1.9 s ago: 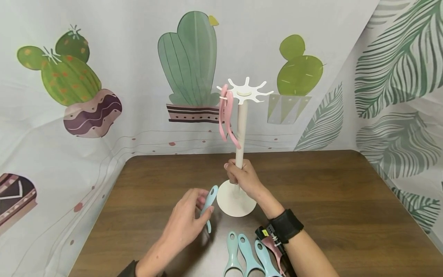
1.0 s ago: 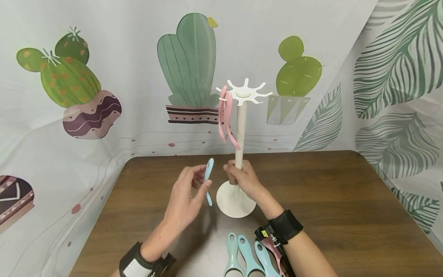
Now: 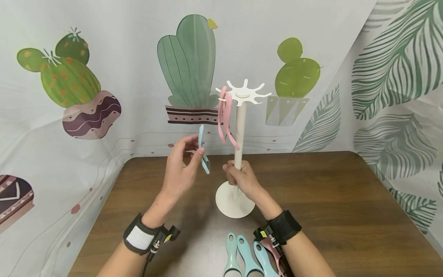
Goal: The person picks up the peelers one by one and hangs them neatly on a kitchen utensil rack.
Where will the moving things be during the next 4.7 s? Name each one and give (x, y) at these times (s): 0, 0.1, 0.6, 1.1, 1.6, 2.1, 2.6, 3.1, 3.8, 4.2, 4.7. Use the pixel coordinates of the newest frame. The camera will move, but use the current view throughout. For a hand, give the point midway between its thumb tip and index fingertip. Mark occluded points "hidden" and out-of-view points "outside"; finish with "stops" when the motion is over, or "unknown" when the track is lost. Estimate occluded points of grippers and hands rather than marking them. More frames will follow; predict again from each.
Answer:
light blue peeler: (202, 146) (203, 142) (206, 128) (210, 113) (216, 101) (223, 94) (230, 111) (231, 114) stops
left hand: (199, 142) (199, 138) (203, 124) (208, 110) (214, 101) (220, 97) (222, 99) (222, 102) (221, 104) (216, 109) (211, 128)

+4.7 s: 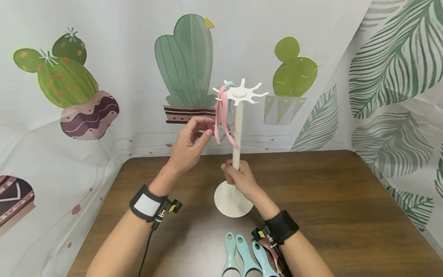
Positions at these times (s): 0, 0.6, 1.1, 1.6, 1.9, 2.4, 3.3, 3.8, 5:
left hand: (209, 127) (210, 155) (213, 180) (222, 210) (227, 226) (231, 241) (229, 244) (228, 246) (225, 246)

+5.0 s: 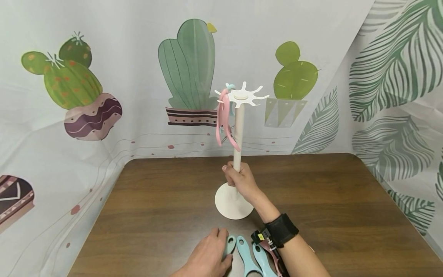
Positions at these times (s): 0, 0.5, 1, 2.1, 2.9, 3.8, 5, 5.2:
mint green peeler: (228, 253) (226, 247) (225, 233) (223, 194) (223, 163) (231, 133) (235, 129) (235, 129)
left hand: (226, 248) (225, 242) (225, 225) (224, 183) (221, 156) (228, 126) (233, 119) (233, 120)

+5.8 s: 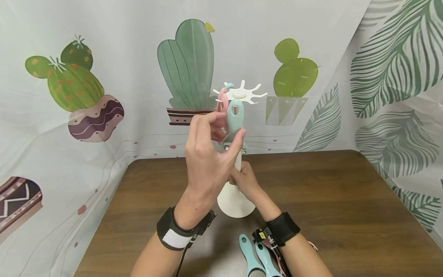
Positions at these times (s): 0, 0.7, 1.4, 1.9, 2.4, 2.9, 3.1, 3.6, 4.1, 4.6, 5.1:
left hand: (229, 123) (213, 146) (232, 160) (248, 149) (254, 147) (248, 149) (247, 150) stops

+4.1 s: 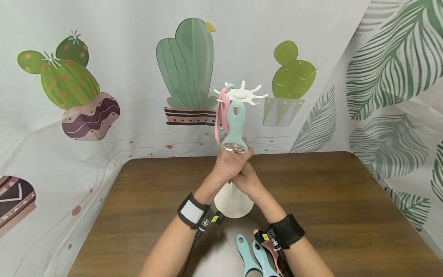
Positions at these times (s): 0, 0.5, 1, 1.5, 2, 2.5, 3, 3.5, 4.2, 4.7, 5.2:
pink peeler: hidden (289, 236) (289, 236) (289, 236) (289, 236) (289, 237) (290, 237) (290, 235) (281, 217) (273, 204) (263, 186)
right hand: (225, 173) (232, 174) (253, 188) (275, 203) (282, 226) (285, 236) (286, 238) (286, 236) (278, 219) (270, 205) (261, 188)

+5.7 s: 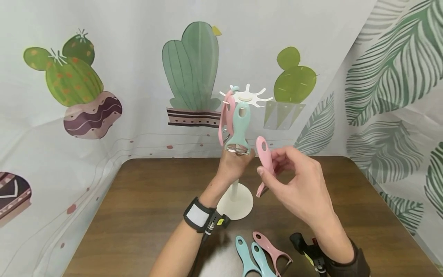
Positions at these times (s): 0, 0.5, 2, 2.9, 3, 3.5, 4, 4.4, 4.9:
pink peeler: (267, 163) (270, 137) (259, 128) stops
left hand: (246, 152) (246, 152) (252, 143) (248, 150) (248, 150) (250, 148) stops
right hand: (262, 166) (265, 142) (252, 135) (254, 144) (255, 146) (261, 167) (263, 196) (265, 223) (267, 240)

